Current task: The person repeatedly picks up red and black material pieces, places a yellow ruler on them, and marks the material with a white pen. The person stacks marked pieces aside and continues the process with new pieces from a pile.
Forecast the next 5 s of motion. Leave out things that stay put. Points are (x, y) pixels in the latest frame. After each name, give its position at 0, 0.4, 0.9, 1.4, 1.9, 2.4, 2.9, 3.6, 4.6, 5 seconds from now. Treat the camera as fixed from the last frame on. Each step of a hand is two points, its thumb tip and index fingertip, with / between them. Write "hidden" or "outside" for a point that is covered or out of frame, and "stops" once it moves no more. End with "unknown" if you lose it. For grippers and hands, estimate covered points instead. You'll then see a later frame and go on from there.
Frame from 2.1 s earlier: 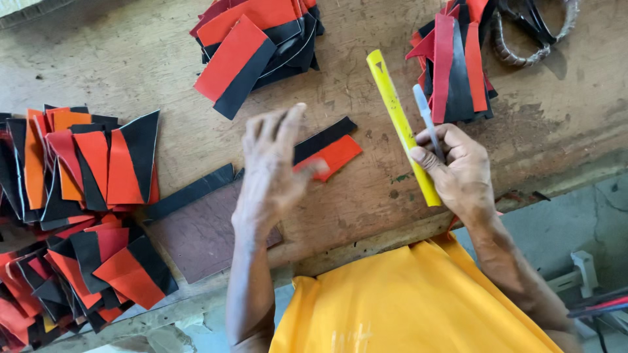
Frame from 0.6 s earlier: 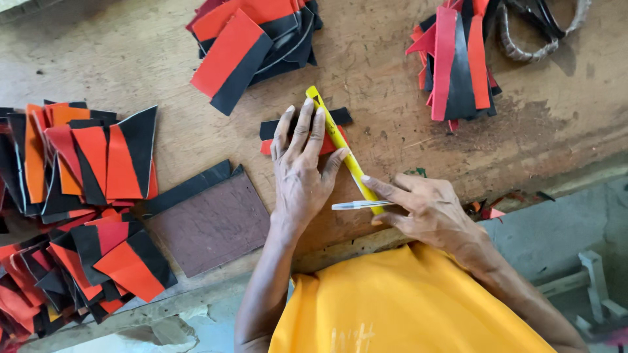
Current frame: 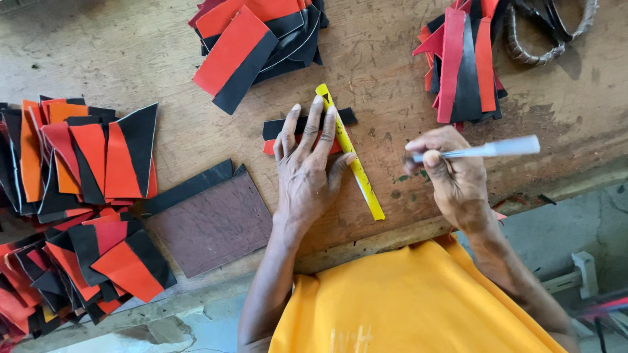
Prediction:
yellow ruler: (350, 152) (348, 150) (349, 149) (349, 149) (351, 146) (385, 154) (385, 154) (385, 154) (386, 148) (384, 142)
white pen: (473, 151) (433, 142) (402, 127) (393, 124) (355, 170) (399, 154) (434, 154) (445, 162) (421, 168) (411, 165)
notched red and black leather piece: (308, 131) (307, 131) (308, 131) (308, 131) (312, 132) (336, 124) (345, 119) (345, 117) (458, 70) (458, 70)
left hand: (351, 156)/(331, 109) (351, 156)/(330, 106) (350, 154)/(329, 106) (349, 153)/(328, 107) (338, 139)/(318, 97) (322, 113)/(319, 93) (325, 132)/(331, 84) (338, 131)/(336, 85) (379, 127)/(359, 73) (375, 116)/(346, 80)
right hand: (427, 159)/(412, 149) (391, 136)/(389, 123) (364, 123)/(361, 111) (356, 119)/(354, 106) (361, 188)/(373, 154) (404, 166)/(408, 159) (419, 153)/(412, 154) (423, 157)/(412, 168) (409, 165)/(411, 163) (399, 176)/(410, 155)

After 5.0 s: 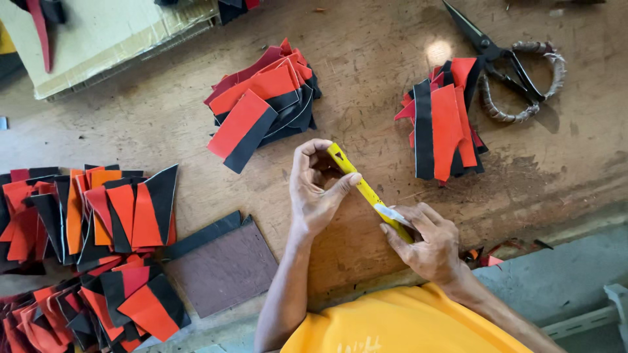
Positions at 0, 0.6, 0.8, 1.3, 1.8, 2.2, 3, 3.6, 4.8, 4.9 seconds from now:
yellow ruler: (371, 194) (376, 187) (377, 179) (379, 175) (390, 159) (395, 160) (391, 162) (363, 192) (361, 197) (360, 197)
white pen: (394, 217) (407, 218) (411, 213) (409, 212) (411, 200) (412, 202) (409, 201) (360, 222) (419, 203) (411, 200)
rectangular red and black leather piece: (242, 130) (242, 130) (242, 130) (246, 141) (320, 201) (320, 201) (320, 201) (335, 198) (325, 185) (324, 185)
left hand: (357, 174)/(330, 144) (327, 159)/(308, 142) (287, 151)/(265, 135) (259, 147)/(240, 139) (251, 153)/(258, 158) (294, 177)/(294, 159) (325, 221)/(307, 148) (339, 205)/(329, 168) (360, 204)/(344, 162) (360, 203)/(344, 162)
right hand: (385, 226)/(392, 208) (389, 228)/(397, 203) (391, 223)/(401, 198) (390, 224)/(400, 208) (393, 215)/(404, 202) (394, 218)/(404, 203) (392, 219)/(403, 203) (367, 238)/(374, 208) (387, 191)/(384, 176) (381, 189)/(377, 174)

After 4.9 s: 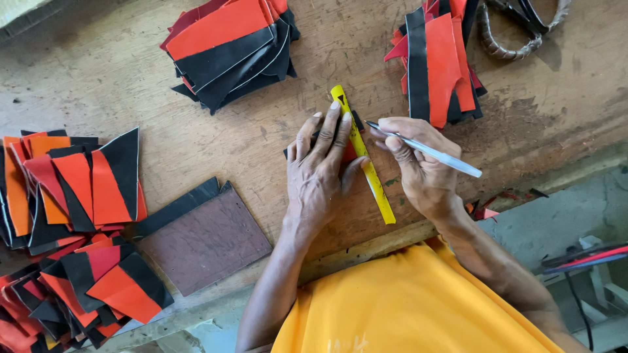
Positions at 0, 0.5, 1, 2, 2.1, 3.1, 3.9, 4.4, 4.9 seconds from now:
yellow ruler: (363, 154) (362, 155) (360, 157) (381, 118) (381, 123) (377, 133) (382, 134) (384, 133) (376, 132)
white pen: (424, 149) (406, 135) (423, 155) (396, 160) (393, 162) (390, 160) (404, 171) (393, 166) (392, 177)
rectangular red and black leather piece: (326, 141) (325, 142) (323, 144) (320, 134) (312, 128) (448, 63) stops
bunch of red and black leather pieces: (222, 44) (222, 44) (222, 44) (222, 44) (222, 44) (222, 44) (222, 44) (241, 26) (243, 43)
left hand: (365, 160)/(345, 115) (363, 161)/(345, 115) (361, 162)/(343, 117) (305, 142)/(284, 119) (305, 142)/(291, 116) (348, 104)/(342, 77) (338, 103)/(332, 82) (258, 52)/outside (248, 46)/(231, 69)
right hand: (390, 140)/(384, 124) (373, 127)/(373, 115) (378, 143)/(378, 139) (394, 161)/(410, 139) (392, 163)/(404, 144) (389, 164)/(414, 140) (400, 170)/(429, 139) (408, 175)/(412, 148) (402, 171)/(412, 160)

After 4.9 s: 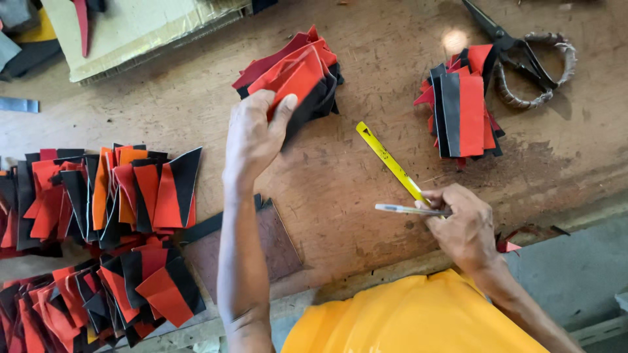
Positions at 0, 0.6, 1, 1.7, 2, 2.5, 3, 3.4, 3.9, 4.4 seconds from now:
yellow ruler: (396, 169) (392, 165) (392, 165) (396, 168) (392, 166) (396, 162) (399, 157) (438, 146) (429, 154) (402, 157)
white pen: (410, 210) (411, 207) (411, 211) (413, 213) (413, 213) (415, 209) (413, 207) (455, 212) (449, 211) (412, 217)
bunch of red and black leather pieces: (292, 92) (307, 127) (302, 144) (291, 84) (280, 85) stops
tapered red and black leather piece: hidden hidden hidden hidden (277, 90) (332, 146) (333, 161) (333, 161) (339, 156) (333, 157)
left hand: (296, 94)/(280, 111) (342, 157)/(328, 123) (330, 164)/(319, 128) (301, 103)/(277, 68) (295, 109)/(255, 72) (332, 146)/(335, 104) (364, 117)/(369, 104) (275, 127)/(280, 120) (350, 173)/(361, 152) (345, 178)/(358, 160)
right hand: (419, 204)/(428, 195) (412, 202)/(423, 187) (410, 199)/(423, 190) (413, 201)/(426, 194) (410, 201)/(422, 192) (414, 196)/(425, 189) (411, 193)/(425, 183) (434, 191)/(441, 186) (430, 194)/(439, 188) (406, 197)/(417, 180)

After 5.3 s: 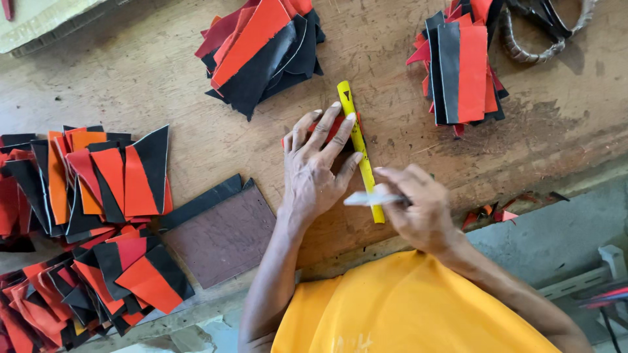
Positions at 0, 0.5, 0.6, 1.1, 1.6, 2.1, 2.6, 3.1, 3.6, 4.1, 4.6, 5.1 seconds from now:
yellow ruler: (361, 152) (363, 154) (362, 153) (363, 154) (363, 155) (361, 155) (358, 149) (387, 122) (398, 101) (413, 94) stops
white pen: (377, 199) (472, 144) (461, 153) (429, 141) (413, 127) (409, 134) (366, 184) (415, 168) (427, 174) (435, 177) stops
tapered red and black leather piece: (322, 135) (321, 138) (320, 138) (321, 139) (321, 138) (319, 139) (324, 142) (329, 150) (331, 142) (331, 142) (333, 150) (329, 140)
left hand: (358, 159)/(351, 119) (362, 162)/(352, 120) (362, 162)/(352, 120) (361, 163)/(352, 120) (360, 163)/(352, 120) (360, 163)/(350, 120) (341, 154)/(321, 110) (311, 144)/(304, 136) (264, 136)/(261, 122) (302, 139)/(304, 112) (325, 153)/(299, 114) (314, 152)/(305, 149)
right hand: (381, 192)/(381, 170) (422, 143)/(413, 132) (411, 146)/(406, 133) (386, 137)/(386, 124) (374, 124)/(374, 114) (371, 127)/(371, 116) (368, 205)/(389, 174) (416, 172)/(426, 158) (416, 168)/(423, 156) (421, 169)/(430, 157) stops

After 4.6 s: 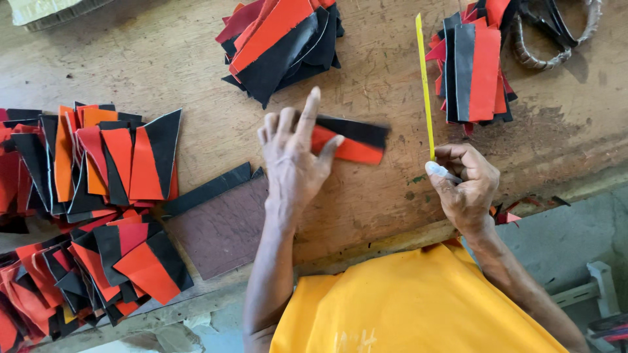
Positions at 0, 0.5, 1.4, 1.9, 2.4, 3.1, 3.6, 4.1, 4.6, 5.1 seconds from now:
yellow ruler: (426, 90) (428, 87) (426, 93) (382, 134) (362, 144) stops
white pen: (443, 173) (442, 171) (440, 174) (396, 202) (375, 213) (376, 213) (377, 215) (472, 148) (408, 110) (404, 109)
tapered red and black leather piece: (345, 139) (343, 127) (343, 127) (350, 131) (347, 129) (350, 127) (351, 127) (345, 129) (341, 130) (340, 130)
left hand: (335, 143)/(312, 101) (325, 141)/(316, 138) (336, 145)/(309, 93) (347, 146)/(340, 104) (359, 149)/(349, 106) (361, 149)/(353, 102) (365, 149)/(353, 101) (364, 153)/(349, 103) stops
right hand: (430, 163)/(438, 154) (429, 163)/(438, 153) (426, 164)/(440, 153) (396, 194)/(409, 177) (375, 217)/(381, 180) (380, 218)/(383, 178) (383, 220)/(384, 178) (424, 152)/(414, 143) (378, 106)/(376, 93) (373, 105)/(371, 91)

